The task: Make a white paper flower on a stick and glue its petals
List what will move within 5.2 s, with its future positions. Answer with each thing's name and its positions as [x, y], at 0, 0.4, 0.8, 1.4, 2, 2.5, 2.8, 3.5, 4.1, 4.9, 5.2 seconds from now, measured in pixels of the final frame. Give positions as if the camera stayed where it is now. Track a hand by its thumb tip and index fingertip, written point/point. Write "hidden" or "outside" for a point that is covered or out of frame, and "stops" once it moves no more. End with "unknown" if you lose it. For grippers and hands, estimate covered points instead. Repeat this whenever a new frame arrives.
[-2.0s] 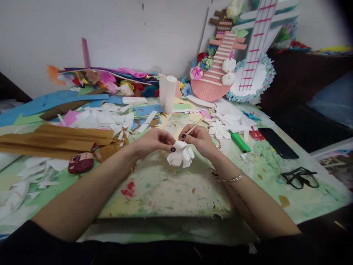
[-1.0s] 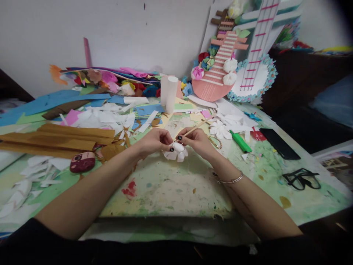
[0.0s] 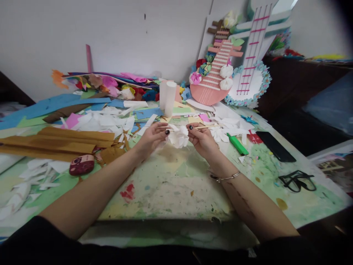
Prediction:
white paper flower: [178, 137] [170, 136] [168, 137] [166, 138] [165, 140] [167, 139] [165, 140] [163, 141] [163, 139] stops
thin wooden stick: [200, 128] [194, 134] [198, 140] [193, 139] [192, 145] [193, 146] [196, 155] [191, 160] [188, 161] [187, 162] [195, 150]
left hand: [170, 130]/[169, 126] [171, 131]/[170, 129] [171, 133]/[169, 129] [167, 135]/[168, 129] [165, 136]/[167, 131] [166, 136]/[168, 128] [165, 136]/[166, 129] [164, 138]/[166, 132] [169, 134]/[169, 129] stops
right hand: [189, 128]/[189, 127] [181, 132]/[180, 126] [180, 135]/[175, 129] [178, 136]/[171, 128] [176, 139]/[166, 129] [178, 139]/[167, 132] [178, 142]/[165, 133] [174, 147]/[160, 142] [173, 147]/[161, 144] [173, 148]/[160, 145] [177, 141]/[167, 133]

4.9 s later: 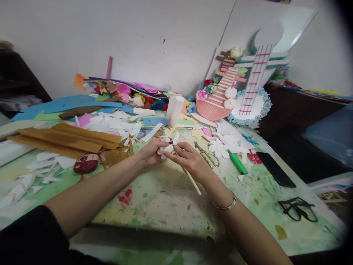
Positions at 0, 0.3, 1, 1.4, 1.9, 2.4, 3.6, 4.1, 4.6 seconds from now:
white paper flower: [167, 149] [168, 148] [169, 144] [177, 157] [177, 160] [180, 159] [176, 167] [172, 164] [170, 161]
thin wooden stick: [188, 173] [197, 163] [220, 137] [193, 133] [190, 138] [195, 135] [179, 145] [203, 141] [199, 139]
left hand: [173, 145]/[174, 141] [174, 143]/[173, 138] [173, 140]/[169, 136] [181, 153]/[178, 149] [182, 157]/[182, 154] [182, 155]/[179, 153] [182, 158]/[181, 151] [182, 150]/[177, 152] [179, 146]/[176, 149]
right hand: [176, 158]/[164, 153] [181, 151]/[172, 143] [216, 133]/[205, 138] [186, 145]/[188, 145] [184, 146]/[188, 148] [186, 146]/[190, 147] [181, 151]/[180, 149] [200, 137]/[195, 131] [196, 142]/[192, 141]

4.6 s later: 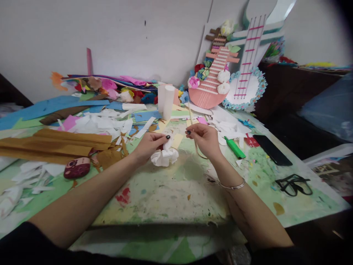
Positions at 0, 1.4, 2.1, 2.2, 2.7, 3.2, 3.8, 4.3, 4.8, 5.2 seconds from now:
thin wooden stick: [193, 129] [178, 140] [171, 137] [171, 139] [171, 139] [172, 142] [177, 142] [177, 142] [182, 145] [182, 148]
left hand: [172, 138]/[171, 142] [171, 135]/[169, 139] [174, 140]/[173, 139] [174, 141]/[174, 139] [173, 142]/[175, 138] [174, 143]/[174, 139] [173, 141]/[174, 138] [174, 144]/[175, 140] [173, 144]/[176, 142] [170, 152]/[175, 150]
right hand: [190, 132]/[186, 132] [185, 142]/[169, 134] [179, 139]/[173, 136] [178, 139]/[174, 140] [177, 141]/[178, 144] [177, 141]/[179, 145] [177, 141]/[179, 145] [178, 142]/[180, 146] [178, 144]/[181, 146] [177, 148]/[178, 150]

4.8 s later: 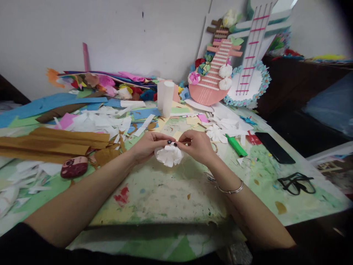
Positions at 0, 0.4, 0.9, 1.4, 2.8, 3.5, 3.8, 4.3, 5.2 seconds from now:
white paper flower: [169, 155] [168, 159] [165, 150] [171, 138] [176, 139] [179, 141] stops
thin wooden stick: [182, 143] [181, 146] [177, 131] [163, 124] [169, 116] [171, 119] stops
left hand: [173, 143]/[175, 140] [169, 151]/[175, 148] [166, 144]/[169, 142] [167, 136]/[166, 135] [169, 141]/[168, 137] [170, 142]/[172, 138] stops
right hand: [177, 143]/[180, 144] [176, 146]/[178, 149] [184, 133]/[181, 125] [172, 143]/[172, 133] [175, 142]/[174, 138] [174, 145]/[174, 141] stops

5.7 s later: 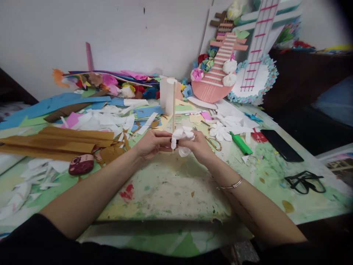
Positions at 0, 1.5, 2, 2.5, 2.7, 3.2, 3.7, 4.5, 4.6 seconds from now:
thin wooden stick: [174, 116] [174, 117] [174, 118] [171, 119] [171, 119] [171, 120] [172, 120] [148, 127] [153, 131]
left hand: [175, 141]/[176, 137] [175, 141]/[176, 136] [175, 142]/[178, 134] [174, 144]/[176, 138] [174, 145]/[176, 138] [174, 145]/[176, 138] [172, 145]/[175, 139] [152, 123]/[151, 127] [155, 130]/[151, 135]

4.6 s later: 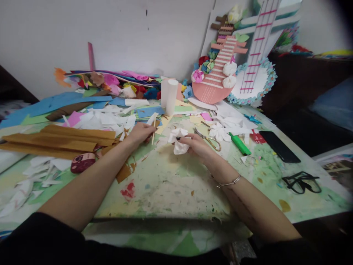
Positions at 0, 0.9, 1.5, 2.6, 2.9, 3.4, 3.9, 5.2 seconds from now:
white paper flower: [179, 141] [179, 135] [178, 133] [170, 149] [169, 149] [175, 153] [177, 151] [185, 153]
thin wooden stick: [154, 131] [168, 124] [168, 124] hidden hidden hidden hidden hidden
left hand: [156, 130]/[152, 134] [176, 141]/[176, 139] [168, 128]/[169, 132] [171, 147]/[172, 140] [171, 146]/[174, 141] [174, 147]/[175, 140] [174, 145]/[175, 137] unknown
right hand: [177, 141]/[177, 141] [179, 139]/[180, 134] [178, 141]/[182, 131] [176, 146]/[174, 142] [177, 146]/[174, 143] [178, 141]/[179, 135] [230, 132]/[227, 128] [237, 217]/[224, 203]

